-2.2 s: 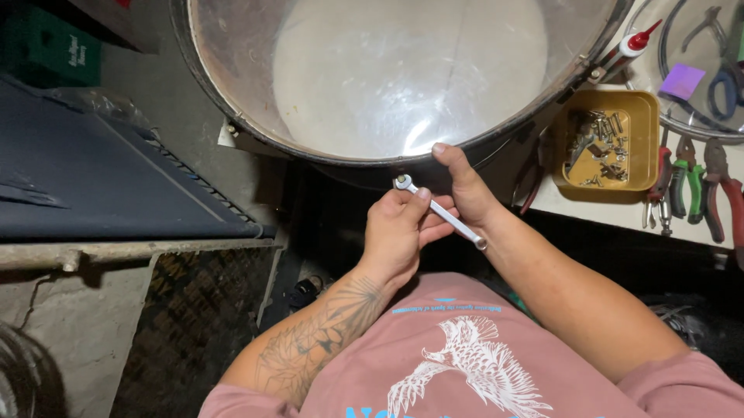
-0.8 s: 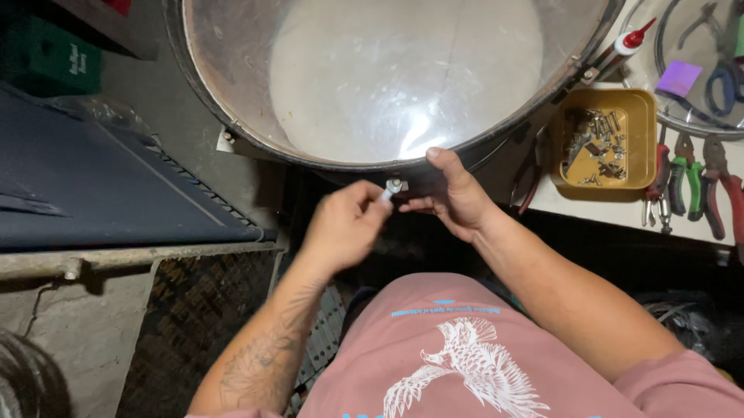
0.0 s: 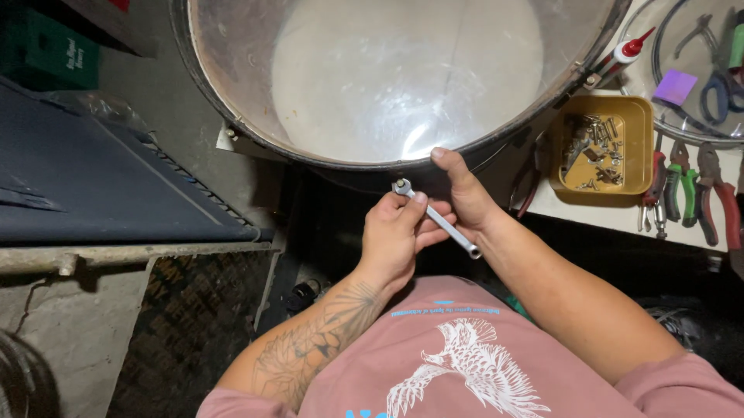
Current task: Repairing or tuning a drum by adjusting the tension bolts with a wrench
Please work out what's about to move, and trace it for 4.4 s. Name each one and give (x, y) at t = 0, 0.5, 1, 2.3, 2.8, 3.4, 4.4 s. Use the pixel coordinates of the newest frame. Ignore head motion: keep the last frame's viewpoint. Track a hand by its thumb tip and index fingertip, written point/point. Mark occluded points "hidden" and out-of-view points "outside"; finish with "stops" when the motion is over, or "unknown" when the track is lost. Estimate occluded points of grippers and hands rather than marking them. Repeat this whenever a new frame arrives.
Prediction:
silver combination wrench: (437, 218) (379, 188) (429, 227) (439, 214) (382, 195) (442, 214) (423, 228)
left hand: (422, 196)/(424, 199) (380, 193)/(378, 189) (417, 202)/(418, 201) (421, 191)/(425, 197) (383, 199)/(381, 192) (421, 189)/(424, 197) (412, 198)/(415, 200)
right hand: (432, 153)/(408, 181) (431, 150)/(403, 160) (434, 154)/(401, 183) (433, 149)/(409, 176) (435, 153)/(406, 165) (433, 157)/(411, 184) (437, 146)/(406, 174)

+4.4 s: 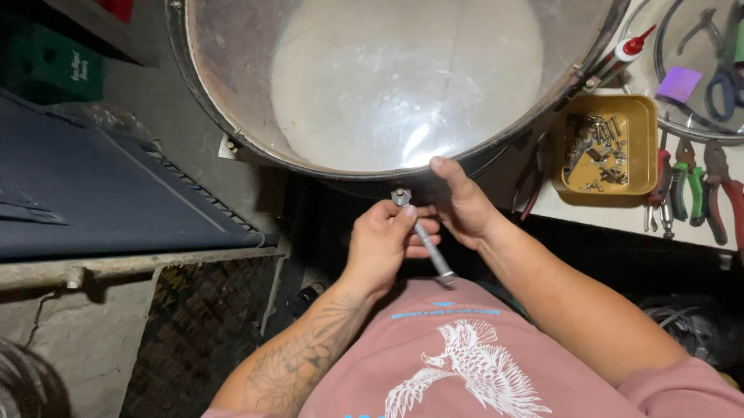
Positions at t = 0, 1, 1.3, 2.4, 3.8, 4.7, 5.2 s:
silver combination wrench: (423, 237) (402, 240) (411, 241) (444, 215) (235, 153) (233, 147) (267, 169)
large black drum with clear head: (400, 81) (400, 81) (400, 81) (400, 81) (386, 66) (403, 83) (412, 63)
left hand: (411, 208)/(415, 209) (403, 218)/(400, 213) (408, 207)/(408, 210) (416, 193)/(422, 202) (269, 149)/(271, 151) (272, 149)/(255, 142) (254, 143)/(270, 165)
right hand: (434, 155)/(405, 183) (437, 161)/(407, 177) (437, 154)/(404, 191) (427, 157)/(401, 178) (499, 131)/(481, 163) (495, 165)/(484, 163) (505, 167)/(489, 188)

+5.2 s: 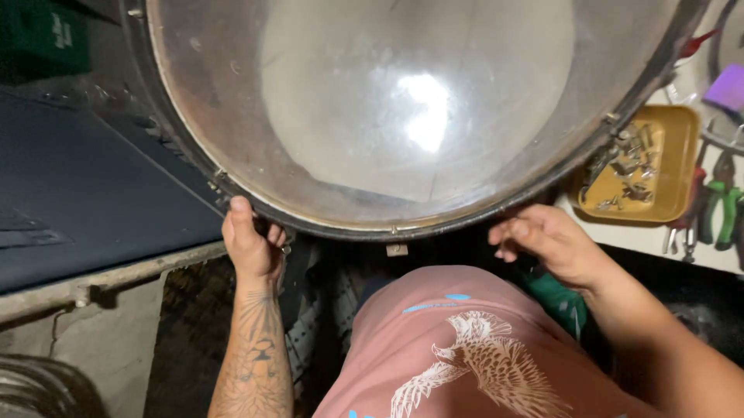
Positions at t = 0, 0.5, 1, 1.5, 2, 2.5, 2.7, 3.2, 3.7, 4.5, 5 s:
silver combination wrench: (253, 223) (308, 256) (244, 252) (238, 230) (190, 188) (146, 161) (132, 135) (105, 121) (317, 251) (347, 260) (353, 269)
large black drum with clear head: (413, 99) (411, 107) (358, 119) (365, 92) (354, 88) (349, 109) (354, 110) (360, 110) (385, 117) (400, 112) (406, 118)
left hand: (237, 197)/(256, 216) (306, 264)/(312, 259) (264, 229)/(266, 262) (279, 207)/(266, 239) (223, 171)/(222, 183) (174, 145)/(180, 154) (172, 123)/(177, 127) (124, 97)/(135, 111) (337, 242)/(357, 267) (361, 229)/(353, 253) (358, 228)/(355, 251)
right hand: (514, 225)/(495, 240) (453, 263)/(453, 246) (703, 97)/(705, 91) (632, 94)/(632, 113) (537, 152)/(548, 169) (471, 210)/(506, 215) (448, 225)/(482, 228) (480, 222)/(460, 238) (487, 199)/(477, 253) (472, 202)/(486, 235) (471, 205)/(460, 200)

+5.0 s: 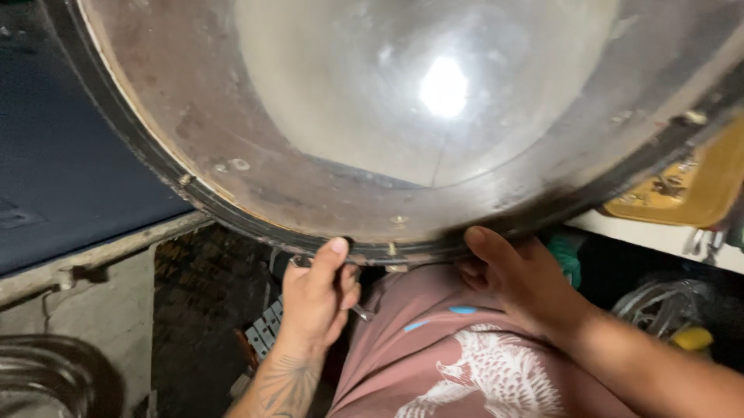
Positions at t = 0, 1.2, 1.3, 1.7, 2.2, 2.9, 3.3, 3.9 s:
silver combination wrench: (335, 290) (450, 291) (452, 293) (447, 290) (444, 285) (350, 317) (367, 318) (428, 322)
large black drum with clear head: (401, 110) (476, 105) (470, 107) (462, 98) (451, 86) (400, 152) stops
left hand: (341, 242)/(337, 269) (498, 277)/(485, 275) (501, 277)/(488, 277) (492, 273)/(485, 276) (482, 274)/(482, 275) (361, 330)/(346, 316) (370, 327)/(382, 309) (415, 297)/(420, 289)
right hand: (472, 230)/(460, 215) (595, 275)/(592, 258) (592, 272)/(590, 256) (593, 278)/(593, 262) (581, 280)/(587, 266) (524, 316)/(530, 304) (433, 255)/(410, 255) (430, 257)/(415, 263)

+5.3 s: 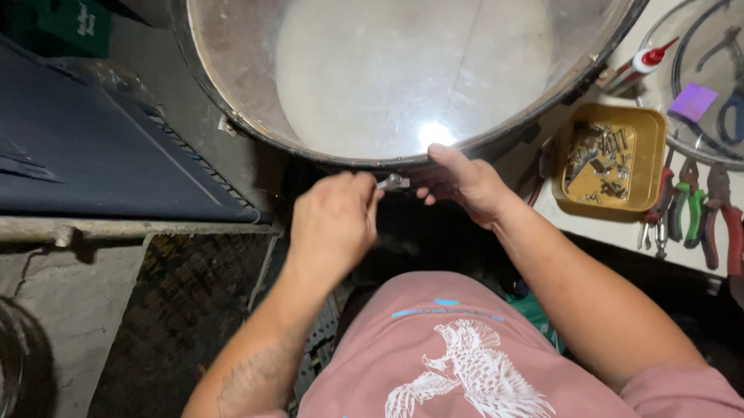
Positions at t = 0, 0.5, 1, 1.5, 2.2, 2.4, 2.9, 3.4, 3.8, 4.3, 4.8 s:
silver combination wrench: (381, 186) (430, 223) (379, 184) (424, 227) (384, 193) (398, 229) (441, 213) (375, 185) (422, 226) (384, 211) (409, 232)
left hand: (379, 196)/(368, 200) (417, 198)/(418, 199) (379, 190)/(375, 184) (415, 201)/(416, 201) (380, 194)/(382, 191) (397, 205)/(399, 204) (417, 188)/(425, 190) (373, 192)/(368, 185) (411, 204)/(412, 202) (396, 202)/(393, 201) (407, 207)/(406, 205)
right hand: (428, 147)/(416, 176) (434, 151)/(423, 183) (428, 147)/(416, 180) (431, 151)/(423, 184) (434, 146)/(415, 185) (431, 146)/(415, 188) (434, 154)/(427, 191) (405, 196)/(405, 179) (406, 187)/(408, 180) (402, 189)/(403, 178) (406, 185)/(406, 178)

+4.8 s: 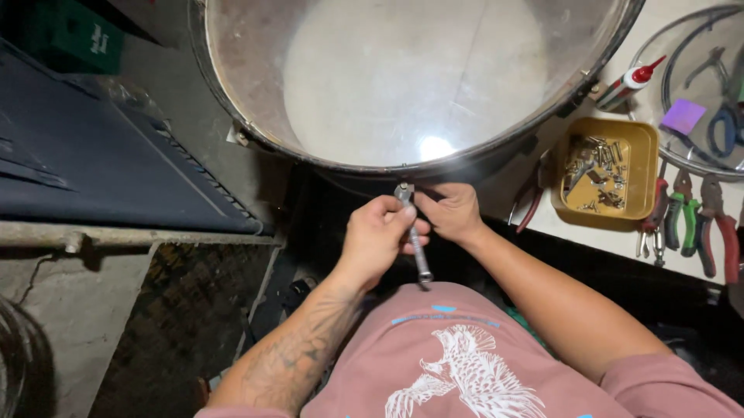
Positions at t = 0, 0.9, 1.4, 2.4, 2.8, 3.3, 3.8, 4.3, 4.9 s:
silver combination wrench: (415, 236) (387, 222) (443, 214) (441, 217) (384, 187) (424, 230) (411, 227) (332, 207) (325, 174)
large black drum with clear head: (415, 80) (415, 80) (415, 80) (415, 80) (415, 80) (415, 80) (415, 80) (415, 80) (401, 30)
left hand: (414, 211)/(412, 210) (393, 213)/(394, 208) (423, 192)/(427, 197) (425, 194)/(428, 199) (384, 193)/(374, 192) (420, 207)/(421, 208) (421, 206)/(419, 208) (350, 208)/(338, 206) (343, 165)/(348, 199)
right hand: (412, 191)/(411, 184) (413, 193)/(412, 188) (418, 208)/(421, 189) (421, 203)/(421, 196) (410, 193)/(412, 189) (413, 198)/(414, 190) (416, 191)/(417, 189) (412, 193)/(413, 189) (528, 156)/(499, 181)

